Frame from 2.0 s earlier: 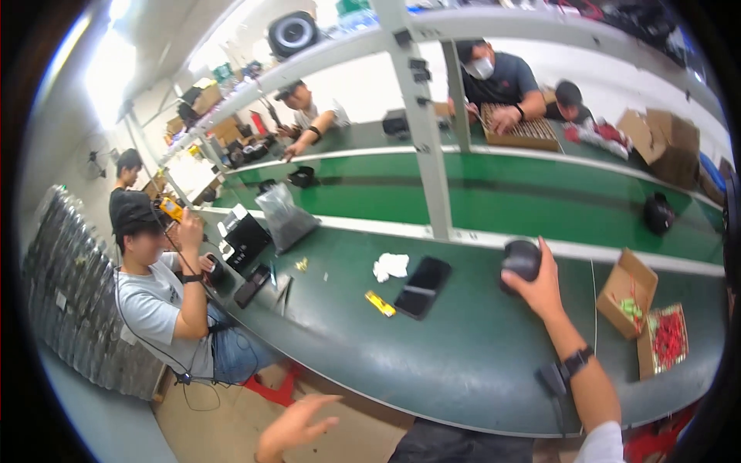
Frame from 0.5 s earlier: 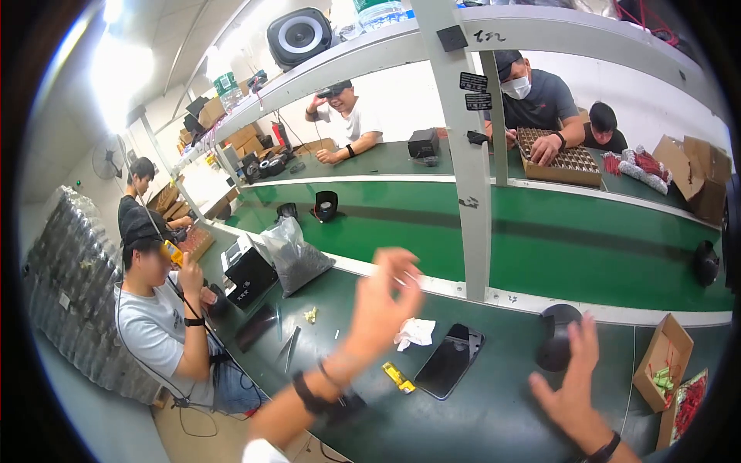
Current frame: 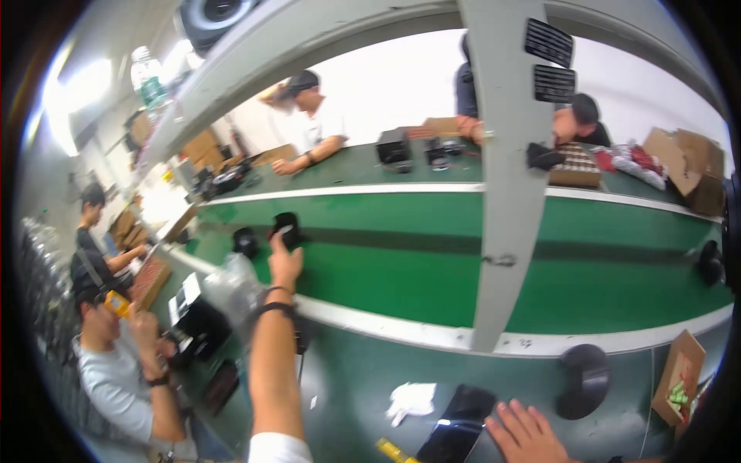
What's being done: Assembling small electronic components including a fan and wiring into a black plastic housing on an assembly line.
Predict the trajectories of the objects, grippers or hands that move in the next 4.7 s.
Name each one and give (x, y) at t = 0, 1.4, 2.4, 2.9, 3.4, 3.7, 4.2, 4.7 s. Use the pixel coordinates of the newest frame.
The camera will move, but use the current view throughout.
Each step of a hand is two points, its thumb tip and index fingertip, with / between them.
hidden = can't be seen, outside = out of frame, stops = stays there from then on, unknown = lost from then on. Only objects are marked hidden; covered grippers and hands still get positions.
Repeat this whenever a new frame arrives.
black housing with speaker and red wire: (286, 229) outside outside outside outside outside stops
green battery with red lead: hidden hidden (707, 333) hidden hidden (641, 459) outside outside
left hand: (300, 250)/(279, 232) outside unknown
right hand: outside/(499, 413) (670, 373)/(668, 366) (706, 333)/(704, 317) unknown

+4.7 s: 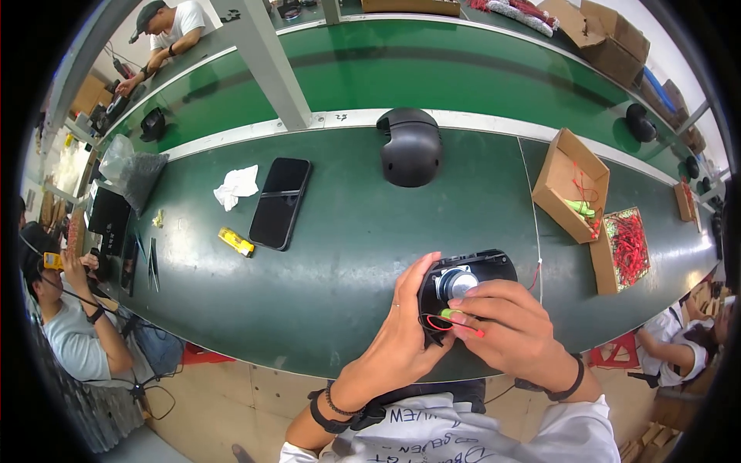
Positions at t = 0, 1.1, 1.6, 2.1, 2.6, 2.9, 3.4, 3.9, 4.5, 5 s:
black housing with speaker and red wire: (465, 289) (435, 290) (428, 289) (429, 287) (430, 285) (428, 284) (441, 280) (446, 280) (462, 273) (428, 240)
green battery with red lead: (454, 315) (416, 297) (412, 295) (414, 297) (416, 293) (412, 291) (422, 284) (434, 281) (441, 275) (409, 252)
left hand: (451, 333)/(428, 255) (415, 307)/(415, 275) (381, 292)/(382, 292) (397, 303)/(401, 298) (404, 318)/(404, 313) (410, 317)/(408, 315) (417, 317)/(417, 310) (436, 302)/(426, 234) (442, 293)/(439, 218) (423, 270)/(387, 188)
right hand: (462, 331)/(460, 318) (442, 313)/(437, 253) (444, 300)/(434, 256) (446, 299)/(436, 253) (439, 316)/(438, 247) (437, 314)/(440, 242) (434, 300)/(449, 238) (444, 301)/(454, 233) (453, 303)/(480, 208) (457, 285)/(473, 229)

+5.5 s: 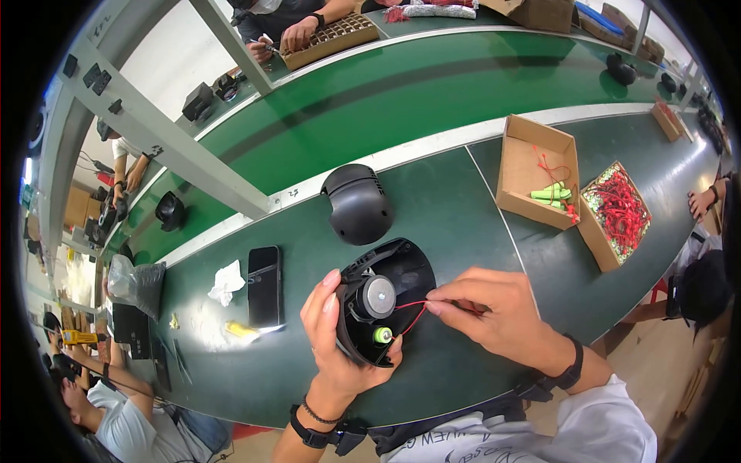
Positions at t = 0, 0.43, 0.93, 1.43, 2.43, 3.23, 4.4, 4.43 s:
black domed plastic cover shell: (358, 204) (358, 204) (358, 204) (358, 204) (440, 293) (426, 290) (405, 266) (406, 264)
black housing with speaker and red wire: (384, 301) (386, 309) (331, 300) (282, 320) (366, 328) (377, 315) (359, 222) (360, 219)
green battery with red lead: (382, 335) (399, 346) (304, 284) (267, 285) (388, 288) (389, 291) hidden hidden
left hand: (402, 333)/(334, 291) (409, 340)/(347, 319) (307, 302)/(298, 277) (266, 299)/(270, 280) (382, 300)/(376, 266) (384, 303)/(376, 263) (390, 300)/(399, 268) (389, 300)/(398, 267)
right hand: (438, 306)/(433, 293) (431, 309)/(433, 309) (392, 349)/(385, 338) (376, 318)/(364, 289) (447, 324)/(439, 281) (429, 274)/(421, 230) (422, 295)/(418, 278) (423, 294)/(419, 276)

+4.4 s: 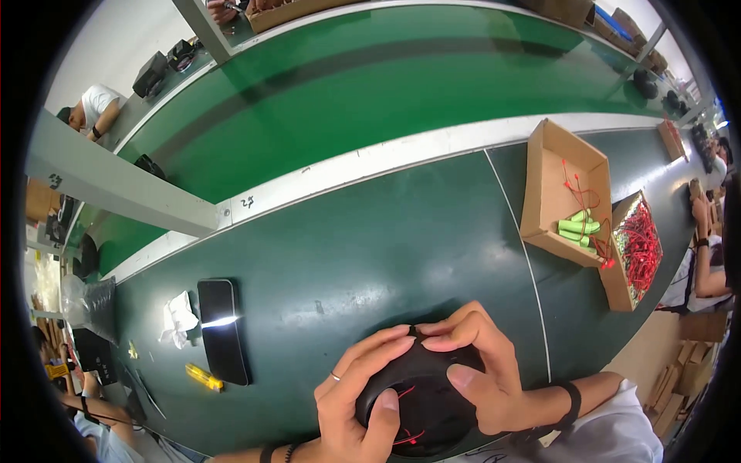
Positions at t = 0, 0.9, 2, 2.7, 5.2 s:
black domed plastic cover shell: (440, 391) outside hidden hidden hidden
black housing with speaker and red wire: (391, 399) outside (427, 62) stops
black domed plastic cover shell: (149, 167) (149, 167) (149, 167) (149, 167) (261, 259)
left hand: (396, 390)/(404, 338) (316, 319)/(350, 270) (331, 293)/(324, 262) (331, 287)/(328, 258) (322, 301)/(241, 263)
right hand: (437, 370)/(429, 345) (392, 408)/(452, 284) (251, 179)/(227, 159) (239, 162)/(236, 154) unknown

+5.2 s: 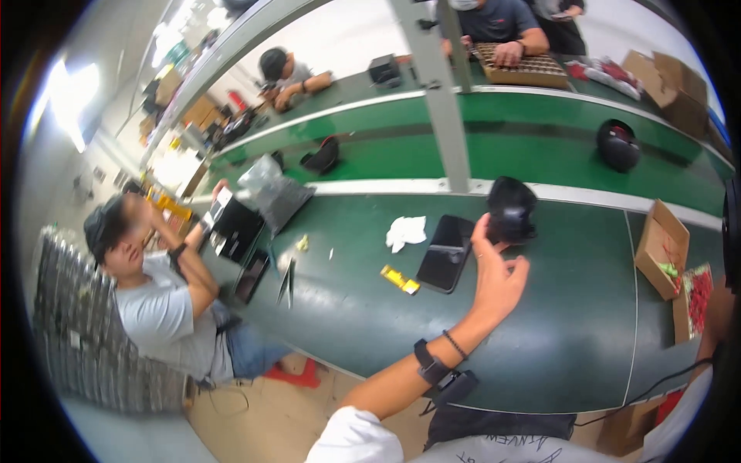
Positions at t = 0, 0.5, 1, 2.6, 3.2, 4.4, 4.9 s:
black housing with speaker and red wire: (321, 155) (321, 155) (321, 155) (356, 151) (392, 260) (567, 330) (573, 338)
green battery with red lead: hidden hidden hidden hidden hidden (655, 290) (569, 351)
left hand: (520, 258)/(483, 214) (516, 257)/(480, 214) (514, 258)/(480, 214) (358, 158)/(341, 148) (384, 291)/(380, 264) (547, 356)/(538, 301) (562, 364)/(548, 310)

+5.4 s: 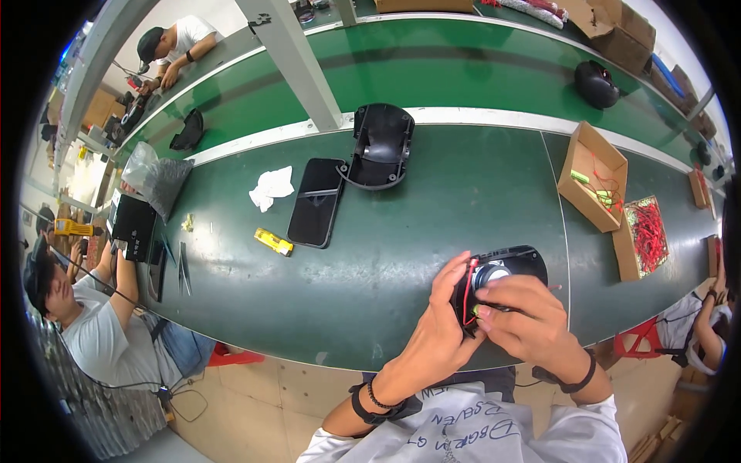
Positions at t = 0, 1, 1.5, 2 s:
black housing with speaker and red wire: (498, 284) (493, 274) (487, 279) (444, 268)
green battery with red lead: (482, 310) (472, 304) (467, 301) (409, 287)
left hand: (483, 320)/(457, 261) (475, 321)/(452, 266) (484, 307)/(445, 245) (390, 355)/(350, 315)
right hand: (483, 324)/(485, 312) (471, 326)/(471, 311) (523, 304)/(548, 272) (549, 382)/(552, 380)

